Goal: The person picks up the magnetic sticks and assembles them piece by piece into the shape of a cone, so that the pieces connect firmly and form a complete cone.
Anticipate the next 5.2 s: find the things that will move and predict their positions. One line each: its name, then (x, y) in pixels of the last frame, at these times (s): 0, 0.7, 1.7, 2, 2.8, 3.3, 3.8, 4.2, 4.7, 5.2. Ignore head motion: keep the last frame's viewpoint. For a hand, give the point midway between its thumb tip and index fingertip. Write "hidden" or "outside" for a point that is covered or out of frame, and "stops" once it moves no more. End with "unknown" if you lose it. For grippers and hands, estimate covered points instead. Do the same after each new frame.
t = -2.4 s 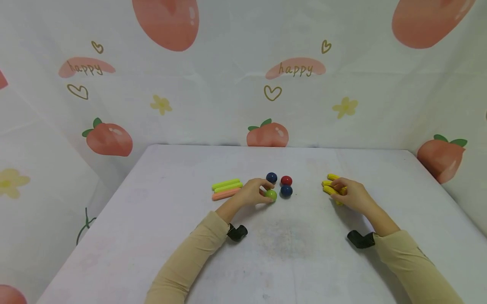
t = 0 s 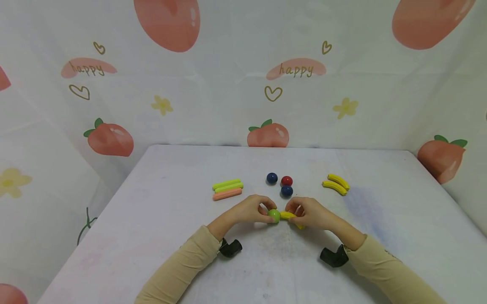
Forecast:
green magnetic ball: (274, 216) (275, 214) (289, 214) (290, 216) (289, 221) (289, 220) (289, 221) (290, 221) (290, 223) (292, 224)
curved yellow magnetic stick: (292, 218) (291, 225) (277, 226) (276, 226) (272, 227) (272, 226) (272, 227) (273, 228) stops
curved yellow magnetic stick: (335, 187) (335, 187) (335, 187) (335, 187) (333, 187) (332, 186) (331, 190) (327, 191) (320, 196) (309, 205)
left hand: (274, 217) (273, 214) (272, 224) (266, 229) (262, 226) (263, 227) (263, 228) (264, 228) stops
right hand: (287, 218) (283, 219) (288, 216) (289, 219) (322, 189) (329, 186) (332, 192) (329, 193) (318, 197) (307, 203)

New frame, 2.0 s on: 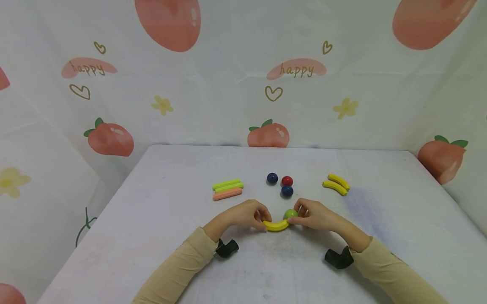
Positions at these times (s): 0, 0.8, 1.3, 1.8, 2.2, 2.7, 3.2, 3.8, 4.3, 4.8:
green magnetic ball: (290, 216) (289, 221) (289, 220) (289, 221) (290, 221) (291, 223) (293, 224) (294, 226) (297, 228) (300, 228)
curved yellow magnetic stick: (276, 226) (272, 227) (273, 226) (272, 227) (273, 228) (274, 229) (276, 230) (277, 232) (280, 234) (284, 238)
curved yellow magnetic stick: (335, 187) (333, 187) (333, 186) (332, 190) (328, 191) (321, 196) (310, 205) (302, 207) (301, 211) (297, 209)
left hand: (266, 229) (263, 226) (263, 227) (264, 228) (264, 228) (265, 229) (266, 231) (268, 232) (270, 235) (275, 240)
right hand: (290, 219) (322, 189) (329, 186) (333, 192) (329, 193) (319, 197) (308, 204) (300, 206) (298, 209) (294, 211)

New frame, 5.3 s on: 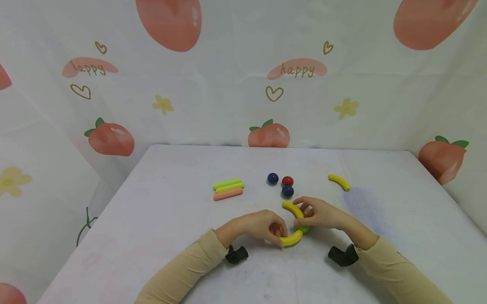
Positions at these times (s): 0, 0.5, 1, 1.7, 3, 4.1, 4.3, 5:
curved yellow magnetic stick: (291, 240) (301, 241) stops
dark blue magnetic ball: (288, 192) (288, 192) (288, 192) (287, 192) (271, 199) (274, 207) stops
left hand: (282, 244) (279, 217) (284, 192) (289, 194) (271, 200) (276, 208) stops

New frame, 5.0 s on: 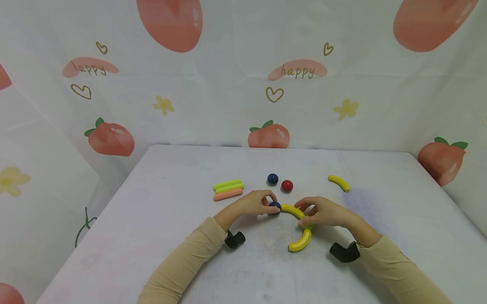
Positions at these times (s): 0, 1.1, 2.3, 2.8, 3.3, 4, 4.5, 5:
green magnetic ball: (307, 225) (296, 234) (274, 231) (271, 231) (264, 229) stops
curved yellow magnetic stick: (301, 242) (277, 242) (261, 220) (262, 217) (262, 211) (265, 209) stops
curved yellow magnetic stick: (294, 209) (294, 215) (292, 230) (290, 233) (283, 237) stops
dark blue magnetic ball: (275, 207) (280, 203) (298, 211) (301, 217) (299, 224) (299, 229) stops
left hand: (276, 208) (280, 204) (273, 202) (263, 213) stops
right hand: (295, 218) (291, 213) (296, 213) (299, 220) (298, 227) (313, 207) (336, 183) (340, 183)

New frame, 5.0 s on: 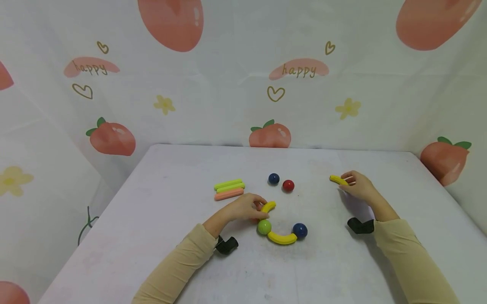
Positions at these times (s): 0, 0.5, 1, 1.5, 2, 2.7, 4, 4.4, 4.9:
curved yellow magnetic stick: (341, 181) (339, 185) (331, 188) (325, 191) (319, 195) (313, 203) (306, 210) (301, 210) (296, 207)
right hand: (341, 183) (340, 187) (330, 191) (324, 195) (317, 198) (309, 205) (300, 212) (295, 213) (293, 216)

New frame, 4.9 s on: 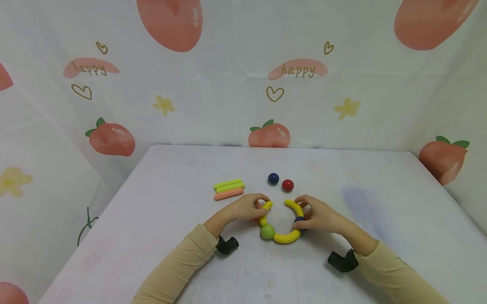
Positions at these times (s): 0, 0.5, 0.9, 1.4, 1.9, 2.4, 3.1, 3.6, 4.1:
green magnetic ball: (267, 231) (286, 240) (298, 242) (305, 241) stops
curved yellow magnetic stick: (263, 214) (272, 228) (279, 234) (284, 237) stops
curved yellow magnetic stick: (288, 238) (305, 235) (312, 230) stops
dark blue magnetic ball: (300, 223) (305, 215) (305, 211) stops
dark blue magnetic ball: (273, 178) (273, 178) (273, 178) (273, 178) (273, 178) (274, 179) (273, 179) (271, 183) (268, 187)
left hand: (268, 209) (270, 219) (272, 226) (273, 231) (268, 206) (270, 183) (274, 180) (272, 184) (268, 188)

